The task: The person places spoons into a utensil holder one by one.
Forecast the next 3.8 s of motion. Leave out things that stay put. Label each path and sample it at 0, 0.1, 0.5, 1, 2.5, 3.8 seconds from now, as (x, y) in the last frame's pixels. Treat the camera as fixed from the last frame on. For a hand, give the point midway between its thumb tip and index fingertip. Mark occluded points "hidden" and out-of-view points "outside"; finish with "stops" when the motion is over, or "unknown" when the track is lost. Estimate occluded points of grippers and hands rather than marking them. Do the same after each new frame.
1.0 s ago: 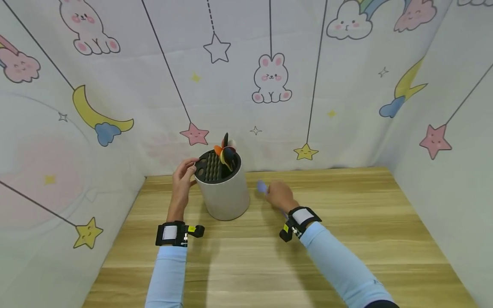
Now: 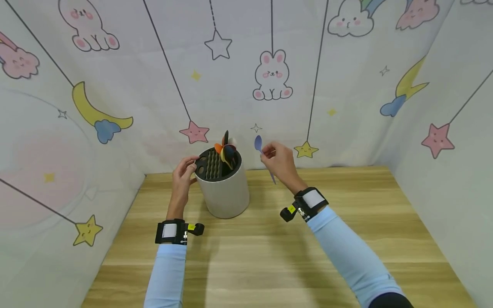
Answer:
purple plastic spoon: (265, 158) (263, 156) (253, 144) (238, 135) (228, 154) (232, 165)
right hand: (258, 154) (256, 152) (247, 140) (234, 132) (225, 155) (238, 155)

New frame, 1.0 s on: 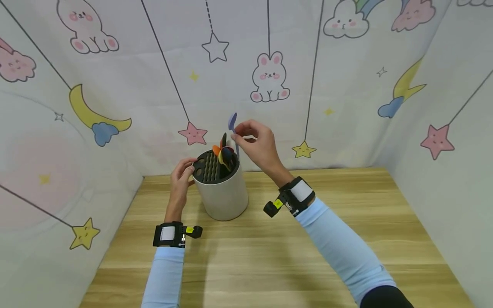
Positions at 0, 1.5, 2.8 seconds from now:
purple plastic spoon: (235, 137) (226, 156) (230, 167)
right hand: (231, 134) (223, 157) (235, 157)

